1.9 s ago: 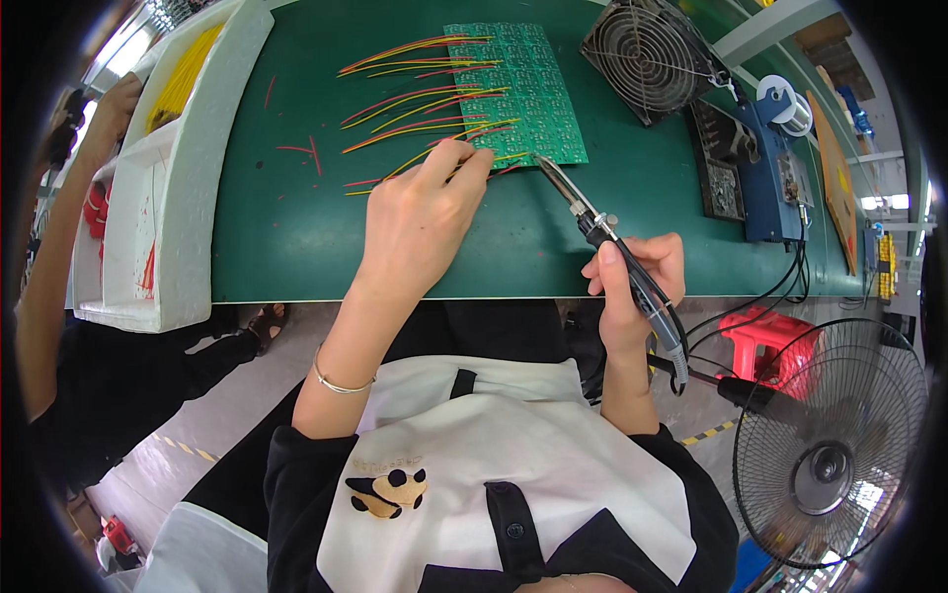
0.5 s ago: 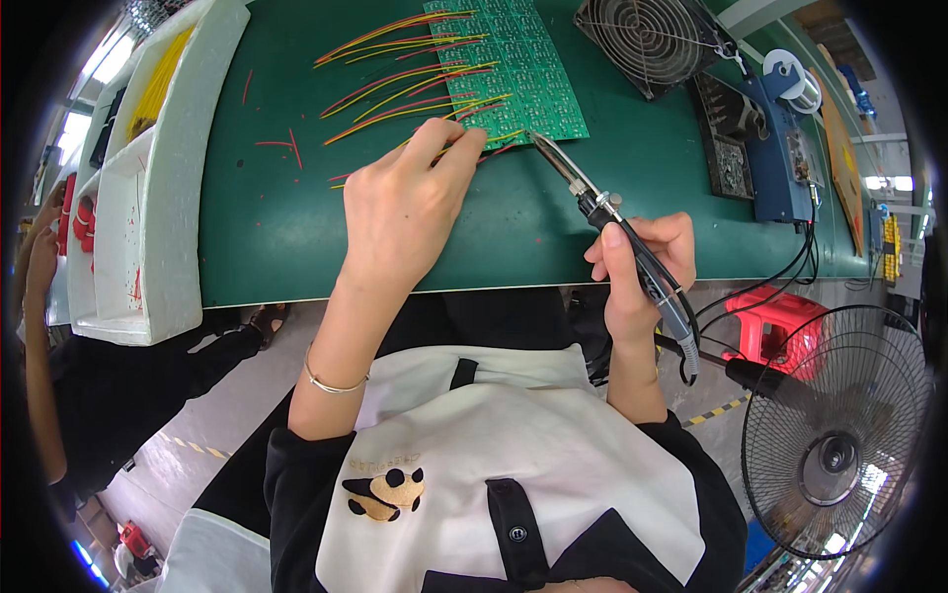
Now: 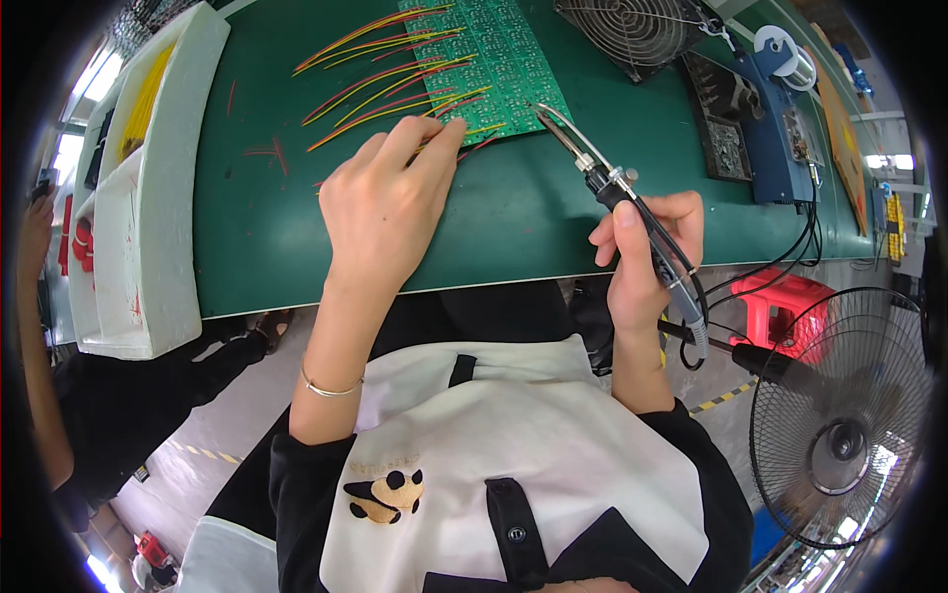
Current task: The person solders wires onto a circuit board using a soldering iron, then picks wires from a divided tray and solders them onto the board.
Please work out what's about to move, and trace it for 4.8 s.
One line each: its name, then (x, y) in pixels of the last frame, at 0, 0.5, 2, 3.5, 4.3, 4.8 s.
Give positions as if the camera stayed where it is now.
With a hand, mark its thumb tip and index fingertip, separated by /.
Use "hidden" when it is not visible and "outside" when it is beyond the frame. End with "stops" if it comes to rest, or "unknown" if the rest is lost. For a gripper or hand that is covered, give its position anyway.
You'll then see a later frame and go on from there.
soldering iron with solder feed tube: (616, 199) (615, 199) (669, 143) (669, 140) (676, 145) (679, 141)
left hand: (446, 147)/(451, 134) (443, 153)/(450, 137) (453, 201)/(447, 184) (375, 258)/(375, 251) (433, 229)/(426, 200) (215, 252)/(206, 245)
right hand: (617, 205)/(640, 210) (617, 211)/(639, 213) (687, 152)/(675, 165) (681, 155)/(682, 169) (687, 163)/(685, 171) (696, 158)/(689, 180)

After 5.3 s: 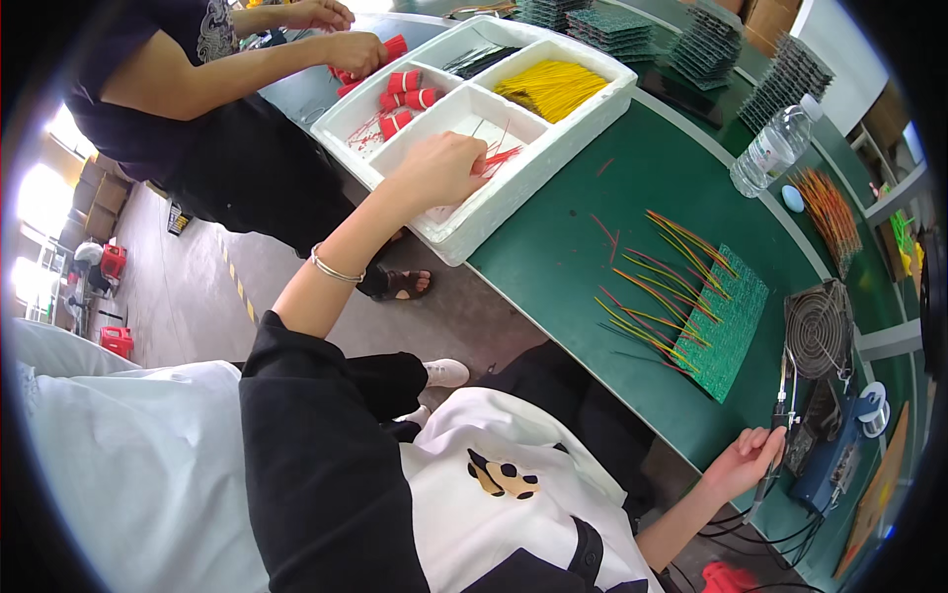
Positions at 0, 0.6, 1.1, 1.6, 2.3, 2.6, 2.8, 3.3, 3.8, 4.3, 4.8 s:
small bunch of red wires: (486, 162) (472, 159) (452, 131) (447, 120) (448, 117) (439, 113) (433, 111) (416, 105) (442, 112) (439, 106) (443, 126)
left hand: (475, 177)/(470, 170) (460, 176)/(458, 170) (458, 134)/(459, 132) (449, 119)/(450, 116) (450, 119)/(451, 116) (432, 110)/(456, 108) (445, 111)/(462, 99) (420, 105)/(424, 107) (445, 116)/(446, 117) (461, 119)/(453, 116) (451, 150)/(441, 145)

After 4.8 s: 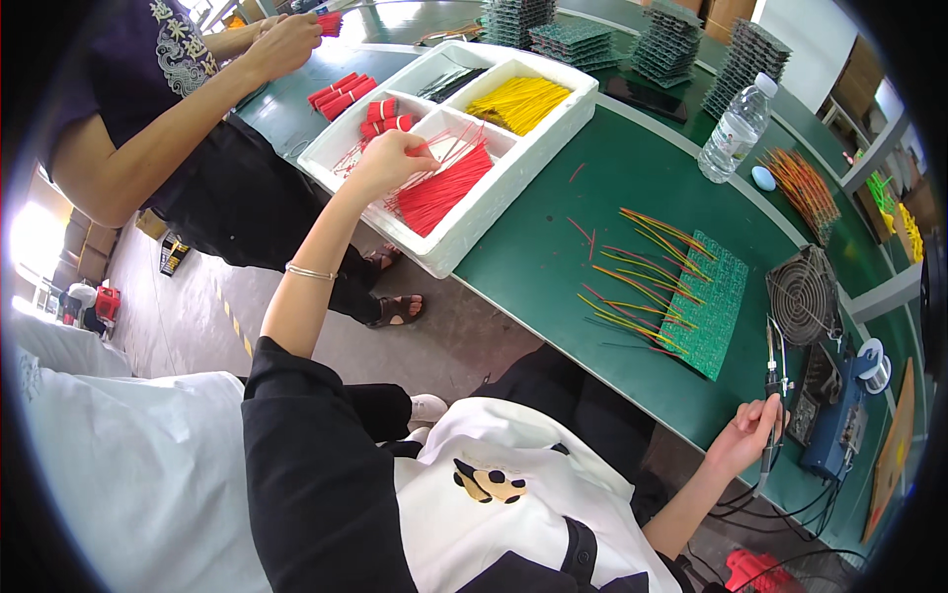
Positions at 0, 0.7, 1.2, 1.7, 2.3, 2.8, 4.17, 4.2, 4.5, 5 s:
soldering iron with solder feed tube: (773, 387) (793, 334) (791, 344) (802, 350) (774, 323) hidden (759, 313) stops
small bunch of red wires: (424, 148) (679, 192) (678, 208) (675, 208) (674, 213) stops
left hand: (433, 171)/(424, 167) (679, 206)/(676, 201) (681, 227)/(683, 227) stops
right hand: (777, 399)/(769, 412) (786, 331)/(791, 347) (785, 337)/(792, 353) (798, 344)/(803, 361) (772, 316)/(777, 332) unknown

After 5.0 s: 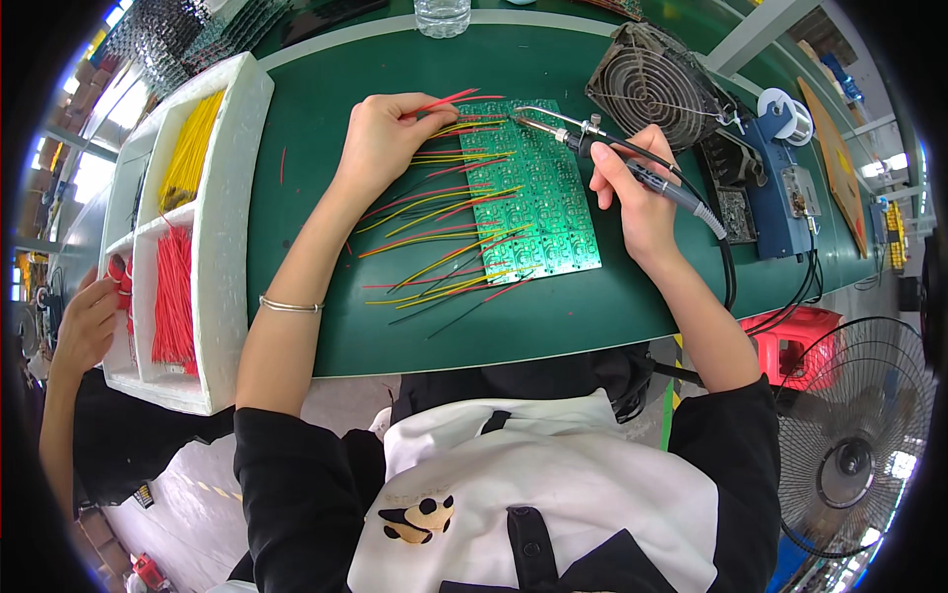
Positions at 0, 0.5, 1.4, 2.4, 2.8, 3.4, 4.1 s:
soldering iron with solder feed tube: (601, 151) (615, 147) (611, 150) (674, 163) (651, 172) (625, 180) (616, 183)
small bunch of red wires: (427, 108) (431, 106) (430, 106) (430, 127) (436, 144) stops
left hand: (445, 115)/(446, 110) (447, 115)/(448, 109) (448, 117)/(447, 112) (453, 131)/(442, 133) (458, 152)/(459, 142) (451, 149)/(461, 136) (454, 150)/(467, 138)
right hand: (598, 146)/(618, 156) (616, 142)/(634, 154) (610, 144)/(629, 156) (671, 161)/(688, 176) (650, 170)/(666, 181) (621, 181)/(644, 187) (613, 179)/(633, 188)

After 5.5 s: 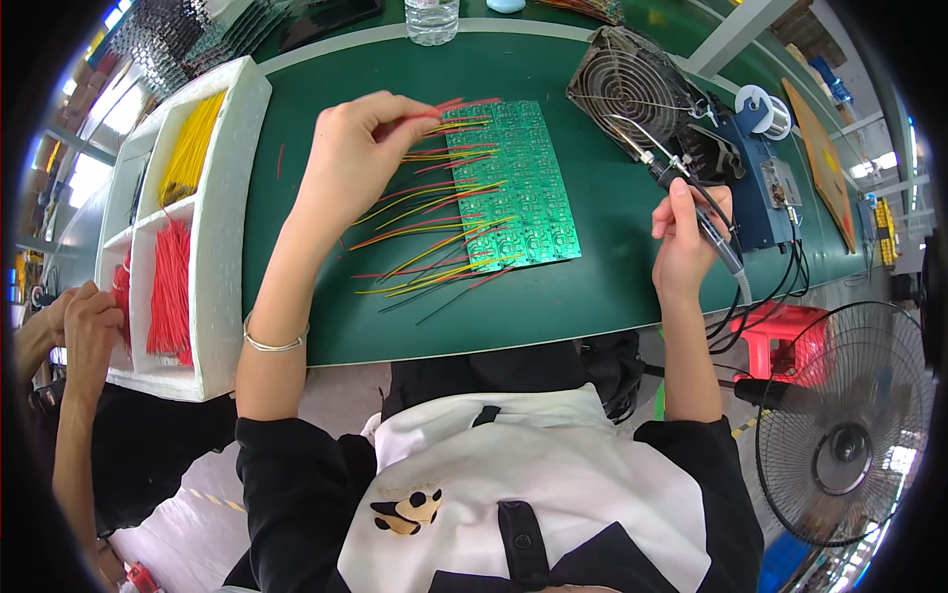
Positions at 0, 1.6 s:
soldering iron with solder feed tube: (675, 182) (605, 218)
small bunch of red wires: (422, 114) (423, 187)
left hand: (425, 128)/(431, 119) (442, 187)/(434, 190)
right hand: (681, 181)/(688, 197) (603, 219)/(624, 227)

